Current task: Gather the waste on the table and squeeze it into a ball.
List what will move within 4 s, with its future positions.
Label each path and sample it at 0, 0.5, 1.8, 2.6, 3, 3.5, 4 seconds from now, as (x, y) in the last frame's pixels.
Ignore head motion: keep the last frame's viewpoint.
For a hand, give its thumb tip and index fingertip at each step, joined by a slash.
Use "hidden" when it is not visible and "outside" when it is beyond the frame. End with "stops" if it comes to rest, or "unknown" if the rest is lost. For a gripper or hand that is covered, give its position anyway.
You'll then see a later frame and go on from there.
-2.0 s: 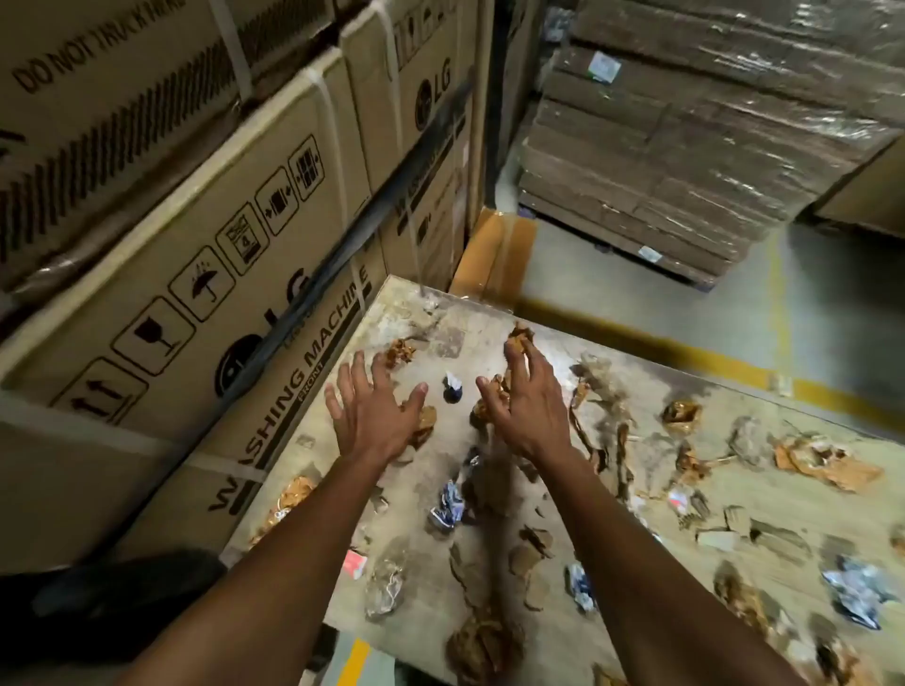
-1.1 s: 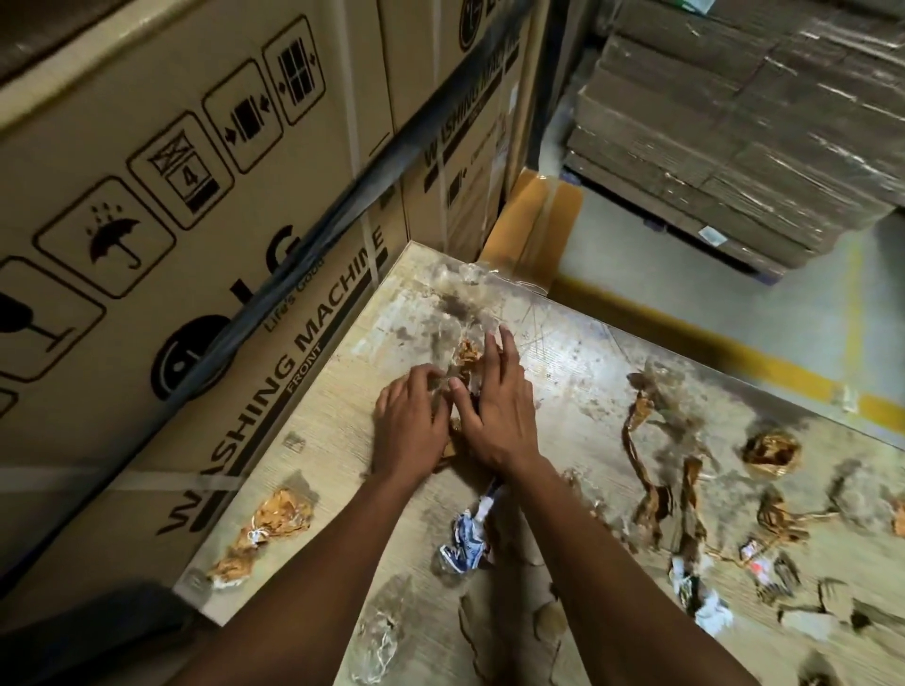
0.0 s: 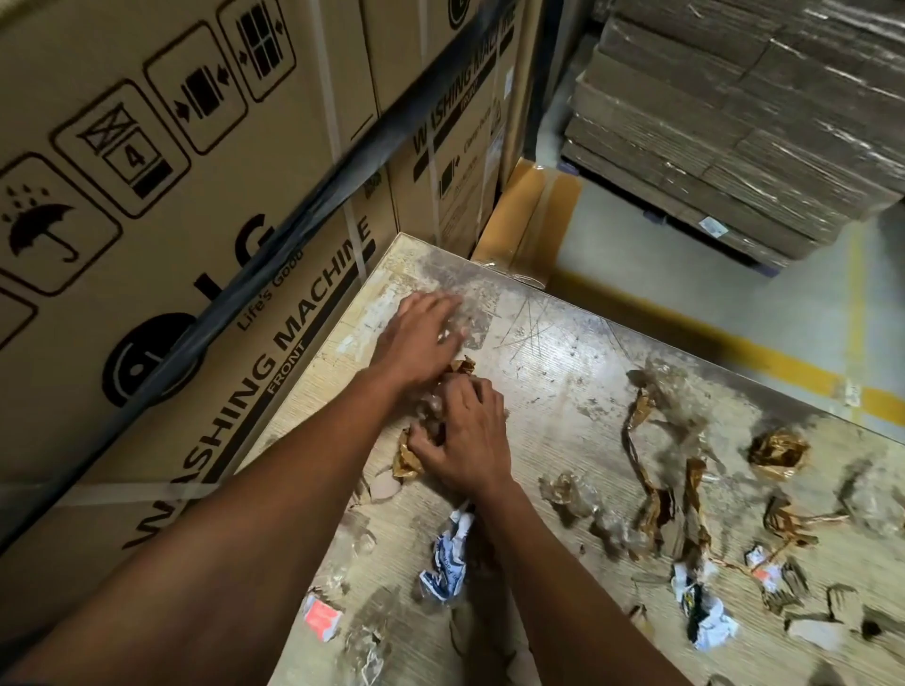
bunch of brown tape and plastic scraps: (441, 399) (436, 405) (663, 470) (686, 549) (674, 544) (698, 542) (698, 542)
left hand: (467, 324)/(461, 296) (419, 385)/(429, 370) (702, 474)/(692, 466) (747, 582)/(745, 581) (744, 571)/(776, 555) (649, 563)/(658, 533) (338, 541)/(313, 507)
right hand: (414, 424)/(439, 395) (426, 418)/(447, 368) (738, 499)/(705, 481) (780, 608)/(774, 583) (767, 596)/(773, 574) (693, 577)/(685, 553) outside/(411, 556)

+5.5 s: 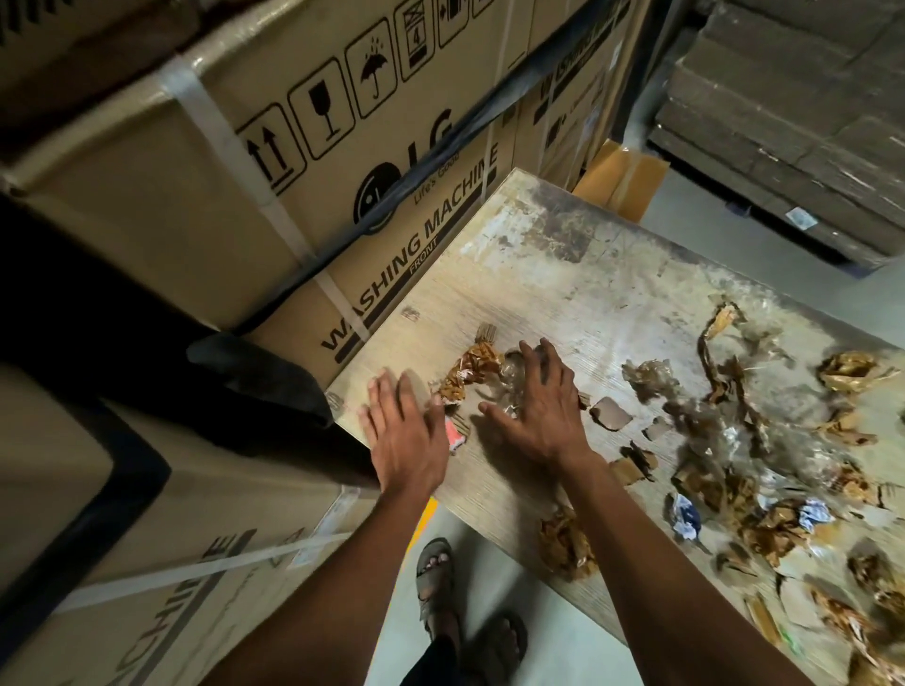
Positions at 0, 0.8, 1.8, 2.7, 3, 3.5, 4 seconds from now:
twisted blue and white wrapper: hidden (550, 382) (567, 389) (548, 367) (564, 377) (562, 379) (566, 386)
shiny orange-brown tape wad: (471, 368) (490, 355) (511, 370) (530, 368) hidden hidden hidden
crumpled clear plastic: (506, 385) (521, 392) (534, 412) (545, 408) (527, 426) hidden hidden
round brown tape wad: (567, 542) (567, 542) (583, 473) (560, 423) (555, 423) (560, 424) (566, 424)
left hand: (433, 395)/(401, 372) (505, 375)/(469, 331) (534, 377)/(486, 329) (540, 373)/(525, 331) (565, 357)/(563, 330) (570, 365)/(575, 357) (569, 374)/(573, 357)
right hand: (479, 403)/(524, 342) (522, 404)/(556, 348) (548, 479)/(638, 405) (534, 423)/(555, 382) (535, 419)/(567, 384) (539, 412)/(588, 362) (557, 409)/(573, 387)

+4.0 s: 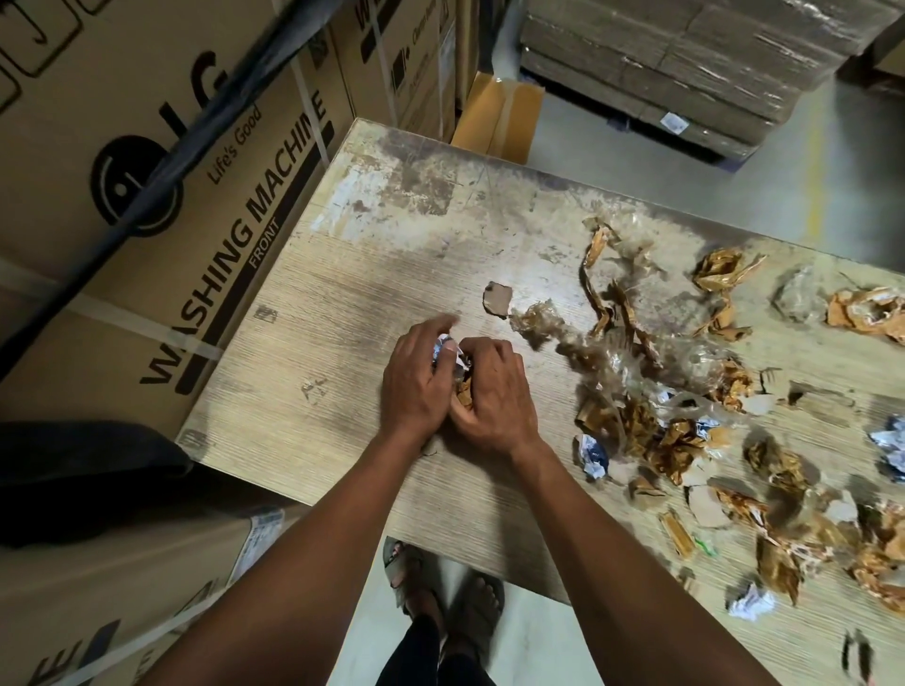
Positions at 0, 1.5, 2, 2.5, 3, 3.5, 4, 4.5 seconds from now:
twisted blue and white wrapper: (452, 354) (685, 341) (672, 352) (662, 361) (672, 355) (665, 342) (665, 342) (646, 328)
left hand: (448, 341)/(451, 321) (716, 322)/(710, 326) (683, 352)/(673, 348) (676, 358)/(645, 336) (668, 358)/(682, 325) (614, 355)/(621, 318) (487, 379)/(464, 352) (547, 344)/(523, 307)
right hand: (446, 382)/(459, 352) (755, 338)/(722, 325) (696, 365)/(692, 354) (692, 370)/(687, 350) (685, 362)/(691, 346) (695, 360)/(700, 325) (712, 342)/(727, 307) (628, 344)/(635, 320)

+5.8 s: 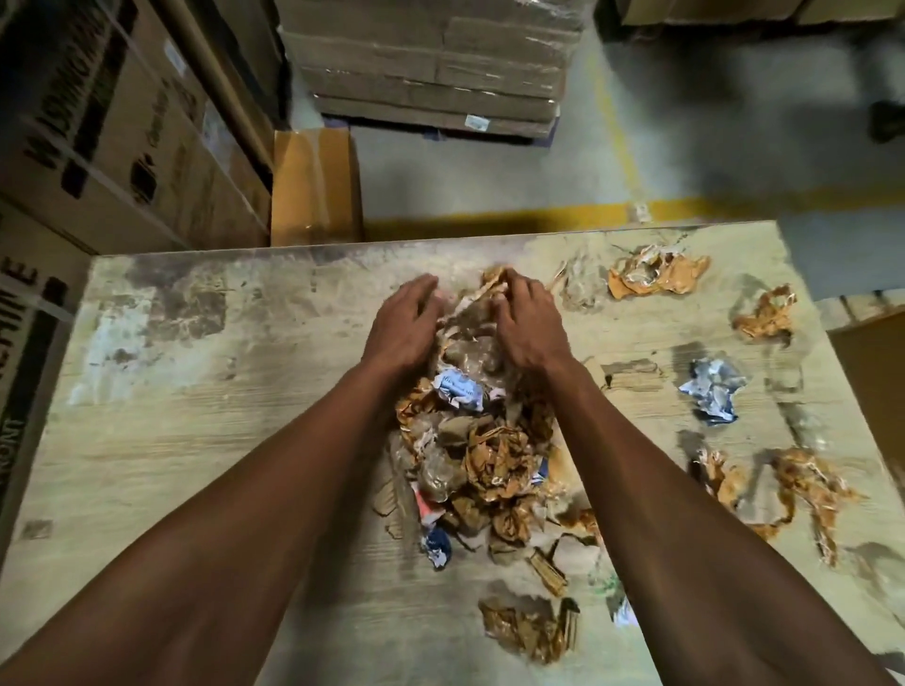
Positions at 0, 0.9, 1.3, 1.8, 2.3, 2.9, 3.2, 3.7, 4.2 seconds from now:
twisted brown tape strip: (474, 294) (524, 291) (525, 288) (521, 303) hidden hidden hidden hidden hidden
wide orange-brown tape wad: (658, 273) (621, 274) (602, 313) (544, 310) (526, 295) (493, 329) (463, 405) (449, 420) (457, 397)
left hand: (440, 291)/(435, 275) (535, 291)/(520, 266) (498, 286)/(455, 263) (533, 320)/(518, 272) (510, 269)/(517, 283) (456, 325)/(478, 295) (439, 370)/(455, 377) (433, 410)/(446, 388) (439, 360)/(423, 328)
right hand: (498, 292)/(508, 275) (582, 290)/(587, 283) (613, 310)/(629, 292) (559, 292)/(568, 270) (524, 274)/(520, 288) (483, 331)/(485, 288) (449, 401)/(461, 354) (451, 427)/(454, 385) (445, 433)/(456, 385)

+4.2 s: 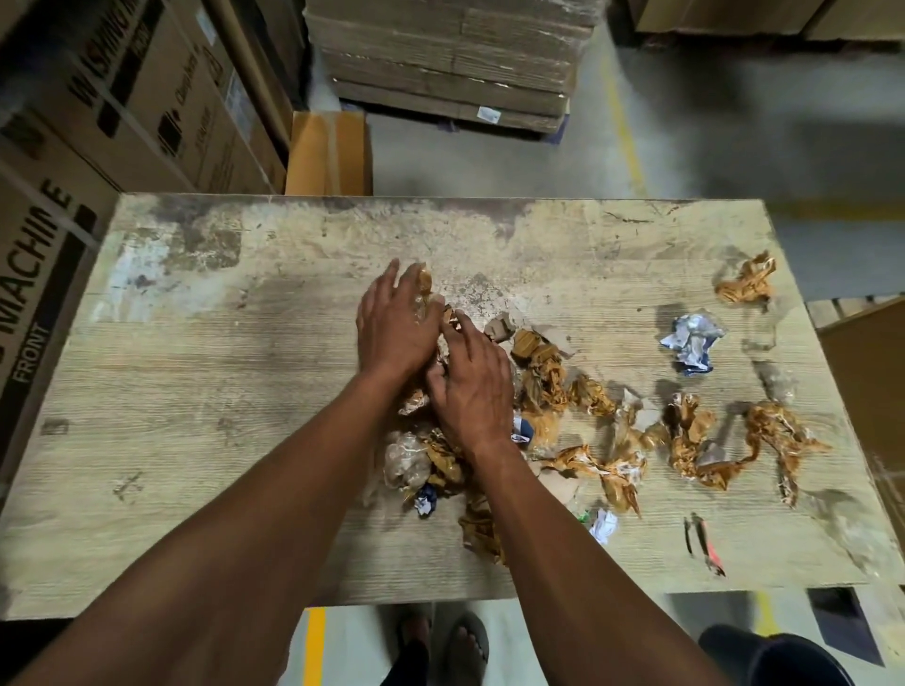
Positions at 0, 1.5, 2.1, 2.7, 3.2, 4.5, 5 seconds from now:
crumpled silver and blue wrapper: (692, 341) (692, 341) (692, 341) (692, 341) (692, 341) (692, 341) (678, 356)
wide orange-brown tape wad: (450, 322) (422, 349) (424, 349) (453, 360) (453, 360) (453, 360) hidden
tangled brown tape bunch: (779, 431) (779, 431) (779, 431) (779, 431) (779, 431) (745, 415) (729, 379)
left hand: (436, 297)/(423, 270) (473, 478)/(420, 401) (485, 449)/(428, 375) (494, 471)/(452, 409) (592, 547)/(561, 475) (721, 451)/(685, 394) (776, 339)/(752, 282)
right hand: (438, 366)/(451, 324) (440, 347)/(458, 330) (455, 329)/(445, 327) (583, 401)/(576, 351) (666, 493)/(708, 473) (740, 446)/(807, 442) (699, 398)/(798, 391)

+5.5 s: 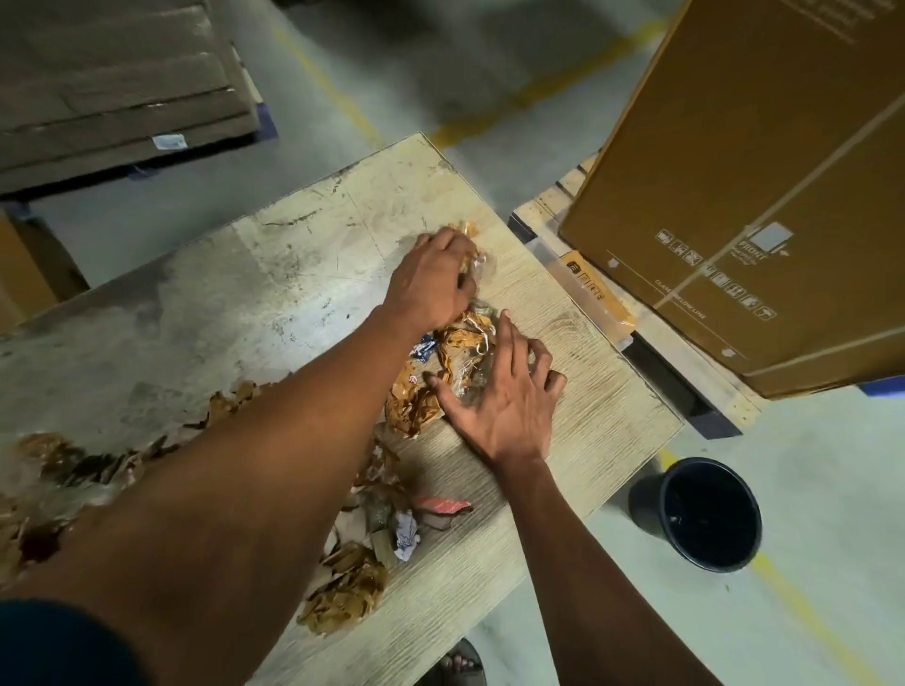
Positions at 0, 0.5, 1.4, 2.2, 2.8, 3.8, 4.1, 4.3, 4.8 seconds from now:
crumpled silver and blue wrapper: (424, 347) (435, 381) (425, 380) hidden hidden hidden hidden hidden hidden
small orange-brown tape wad: (465, 248) (446, 329) hidden hidden hidden hidden hidden hidden hidden
tangled brown tape bunch: (464, 344) (464, 365) (440, 371) (413, 404) (409, 394) (78, 466) (58, 493) (86, 488) (94, 471)
left hand: (473, 277)/(470, 246) (450, 322)/(460, 297) (442, 377)/(410, 353) (369, 351)/(397, 338) (401, 385)/(369, 355) outside/(35, 477) outside (39, 529)/(53, 510) (86, 518)/(60, 495)
right hand: (436, 374)/(509, 315) (449, 380)/(484, 341) (456, 390)/(456, 343) (400, 448)/(414, 368) (399, 416)/(405, 363) (12, 457)/(19, 489) (4, 504)/(26, 497) (60, 512)/(73, 464) (108, 494)/(105, 436)

